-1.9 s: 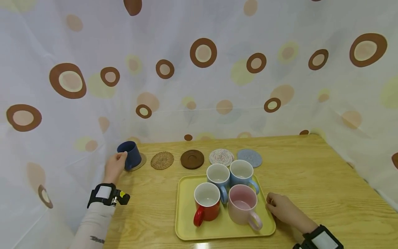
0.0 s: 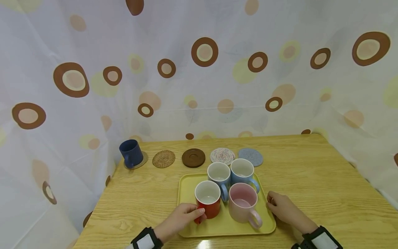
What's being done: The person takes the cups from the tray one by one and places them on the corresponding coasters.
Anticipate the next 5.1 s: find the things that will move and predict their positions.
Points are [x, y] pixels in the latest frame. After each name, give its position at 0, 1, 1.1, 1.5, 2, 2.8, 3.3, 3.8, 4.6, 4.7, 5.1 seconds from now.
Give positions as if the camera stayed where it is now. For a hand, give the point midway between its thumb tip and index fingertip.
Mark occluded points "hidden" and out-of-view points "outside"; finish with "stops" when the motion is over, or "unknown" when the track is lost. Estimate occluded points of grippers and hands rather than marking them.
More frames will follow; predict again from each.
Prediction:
red mug: [208, 199] [202, 188] [197, 182] [172, 152] [161, 141] [158, 148] [161, 150] stops
left hand: [209, 210] [199, 197] [195, 191] [174, 162] [165, 147] [164, 150] [167, 153] [167, 154] [168, 158] [174, 160] [203, 176]

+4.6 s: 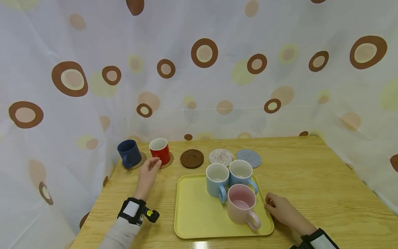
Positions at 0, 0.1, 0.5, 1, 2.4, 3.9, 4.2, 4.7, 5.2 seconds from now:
light blue mug: [218, 180] [218, 180] [218, 180] [218, 180] [214, 179] [188, 147] [188, 147] [190, 149] [191, 150]
left hand: [167, 158] [173, 161] [202, 177] [224, 189] [219, 188] [194, 151] [195, 151] [196, 153] [197, 155]

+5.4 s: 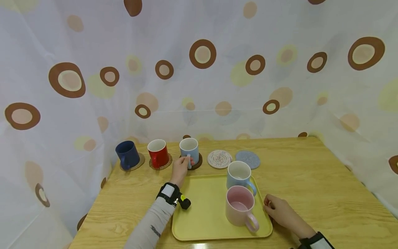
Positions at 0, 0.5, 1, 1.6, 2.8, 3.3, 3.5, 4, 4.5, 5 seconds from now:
light blue mug: [239, 176] [239, 176] [239, 176] [239, 176] [239, 176] [239, 175] [239, 176] [239, 173] [238, 156] [231, 145]
left hand: [196, 156] [191, 158] [186, 170] [182, 193] stops
right hand: [265, 203] [265, 203] [265, 203] [265, 203] [251, 182] [249, 181] [249, 183] [251, 180] [247, 162] [237, 148]

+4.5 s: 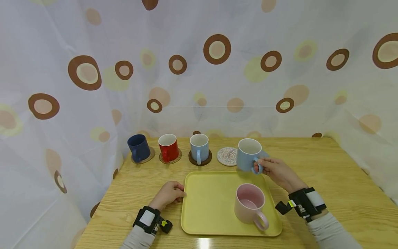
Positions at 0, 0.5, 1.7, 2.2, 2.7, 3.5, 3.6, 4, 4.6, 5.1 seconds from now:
light blue mug: [249, 155] [242, 143] [233, 145] [232, 146] stops
right hand: [258, 161] [248, 147] [238, 148] [236, 150] [235, 152] [237, 151] [237, 151] [235, 151] [238, 151] [262, 160]

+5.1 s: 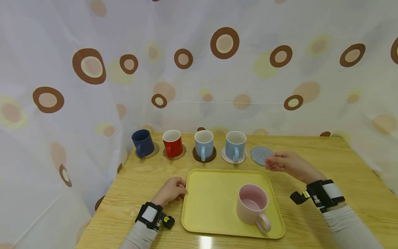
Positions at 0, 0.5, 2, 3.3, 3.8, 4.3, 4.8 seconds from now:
pink mug: [252, 204] [252, 204] [251, 199] [269, 136] [268, 141] [267, 145] [267, 146]
right hand: [268, 160] [273, 199] [272, 207] [277, 146] [272, 148] [270, 151] [269, 152]

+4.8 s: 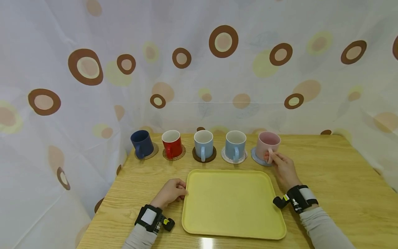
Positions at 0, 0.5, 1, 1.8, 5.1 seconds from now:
yellow plastic tray: [232, 203] [232, 203] [236, 206] [268, 209] [342, 205]
left hand: [193, 188] [193, 187] [196, 190] [199, 192] [285, 217]
right hand: [270, 152] [278, 163] [275, 184] [305, 186] [366, 227]

